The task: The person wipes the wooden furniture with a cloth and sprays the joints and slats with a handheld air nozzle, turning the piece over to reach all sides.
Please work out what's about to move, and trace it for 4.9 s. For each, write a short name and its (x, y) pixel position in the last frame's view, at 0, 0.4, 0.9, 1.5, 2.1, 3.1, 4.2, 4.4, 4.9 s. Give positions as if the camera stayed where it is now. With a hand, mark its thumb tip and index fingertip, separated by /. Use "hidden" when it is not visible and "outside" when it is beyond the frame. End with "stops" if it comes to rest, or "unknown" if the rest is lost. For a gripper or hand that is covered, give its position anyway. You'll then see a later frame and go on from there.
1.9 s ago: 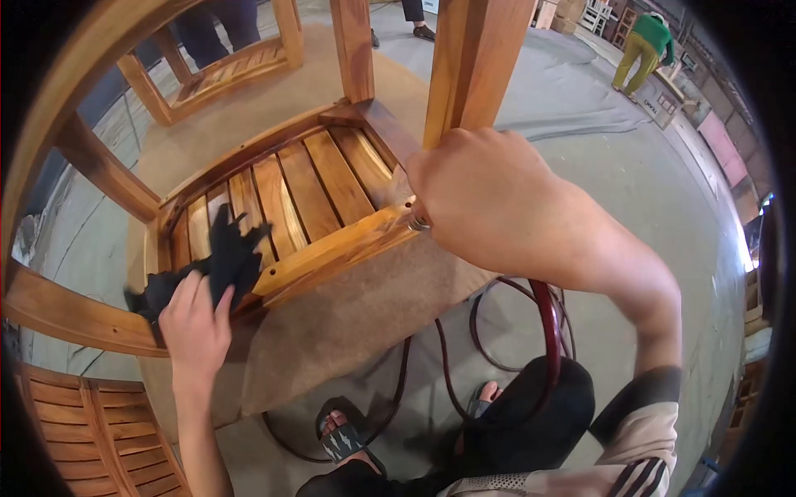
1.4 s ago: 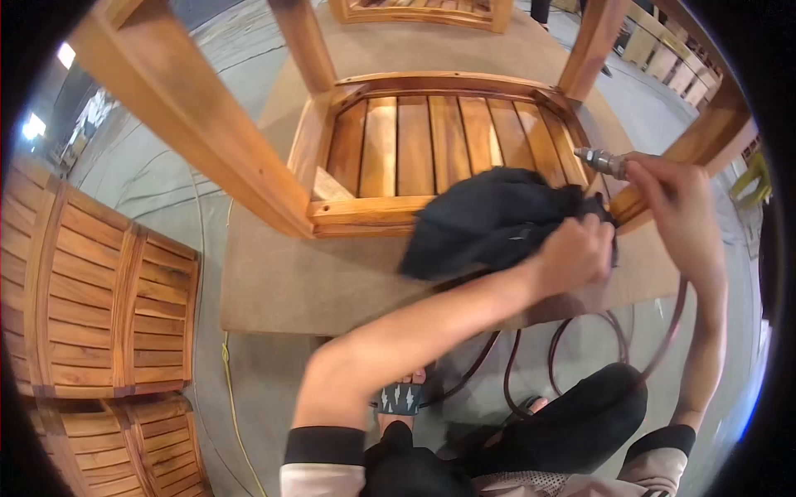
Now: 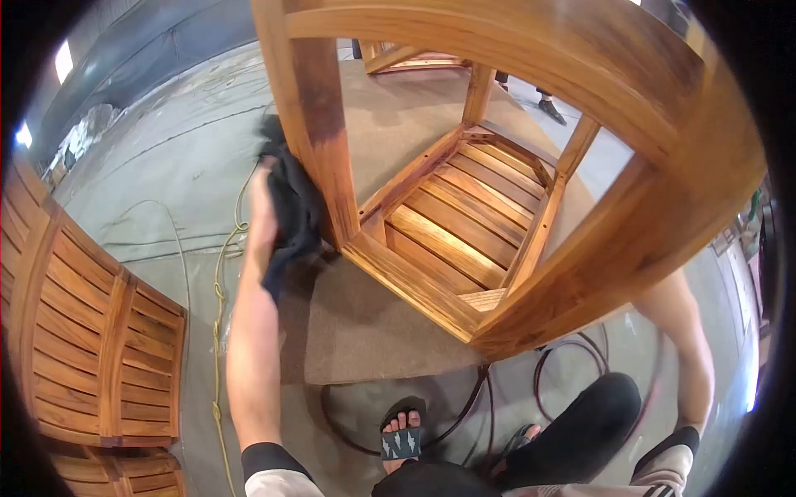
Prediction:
slatted wooden side table: (460, 217) (440, 248) (441, 252) (435, 245) (440, 229) (440, 229) (466, 192) (475, 188) (430, 178)
black cloth: (292, 205) (292, 225) (301, 238) (305, 231) (297, 212) (344, 280) (320, 344) (315, 266) (323, 236)
metal air nozzle with red hose: hidden (386, 208) (372, 223) (478, 263) (488, 263) hidden (535, 317) (527, 368) hidden
left hand: (268, 159)/(291, 155) (303, 184)/(319, 182) (302, 177)/(315, 176) (299, 172)/(312, 169) (262, 201)/(273, 192) (330, 290)/(326, 262) (281, 289)/(305, 272) (255, 247)/(290, 230) (296, 179)/(306, 180)
right hand: (602, 260)/(599, 253) (398, 200)/(410, 199) (376, 207)/(389, 205) (468, 245)/(498, 238) (482, 246)/(512, 241) (620, 283)/(621, 273) (556, 328)/(559, 324) (542, 372)/(543, 366) (440, 210)/(449, 215)

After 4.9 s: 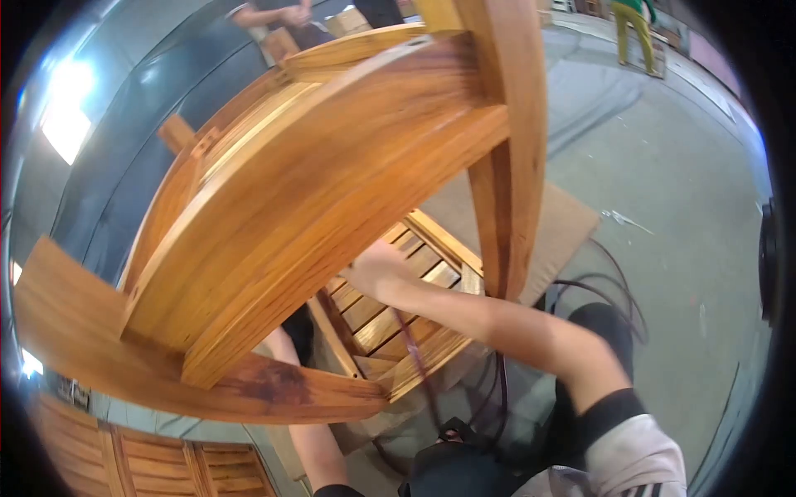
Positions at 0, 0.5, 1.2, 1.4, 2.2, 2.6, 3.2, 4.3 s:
slatted wooden side table: (342, 230) (344, 244) (344, 248) (353, 241) (338, 249) (312, 253) (337, 240) (381, 226)
black cloth: (298, 329) hidden hidden hidden hidden hidden (269, 338) (314, 343)
left hand: (249, 302)/(258, 296) (244, 307)/(257, 301) (248, 298)/(255, 294) (293, 236)/(284, 238) (295, 286)/(289, 283) (316, 356)/(317, 353) (269, 325)/(262, 315) (335, 344)/(327, 324)
right hand: (340, 266)/(356, 261) (322, 247)/(330, 242) (322, 237)/(330, 233) (335, 232)/(344, 229) (328, 237)/(333, 232) (292, 262)/(287, 238) outside (509, 215)/(518, 207)

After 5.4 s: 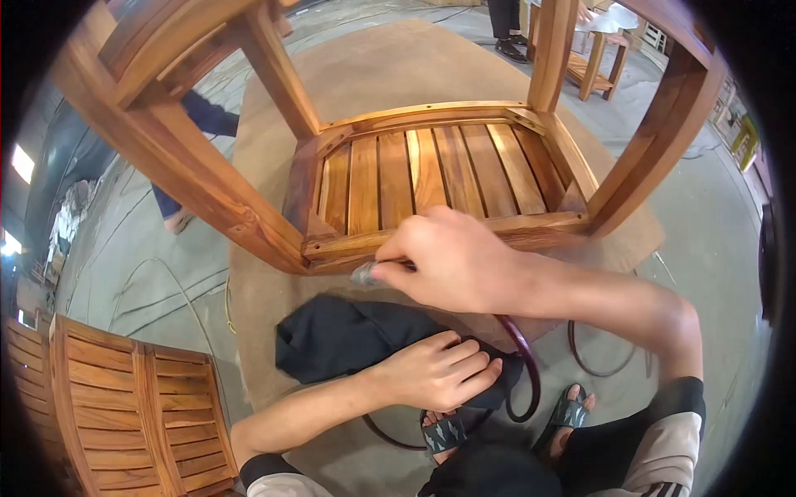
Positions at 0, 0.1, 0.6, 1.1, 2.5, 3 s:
black cloth: (367, 338) (361, 341) (349, 339) (352, 345) (312, 274) (399, 306)
metal air nozzle with red hose: (368, 273) (351, 264) (325, 269) hidden (528, 301) (534, 309)
left hand: (467, 382)/(488, 364) (466, 382)/(487, 364) (457, 383)/(479, 365) (449, 365)/(468, 353) (320, 293)/(315, 265) (493, 270)/(489, 254)
right hand: (390, 266)/(404, 261) (361, 269)/(377, 268) (336, 276)/(360, 275) (321, 270)/(336, 265) (555, 308)/(534, 312) (570, 324)/(542, 300)

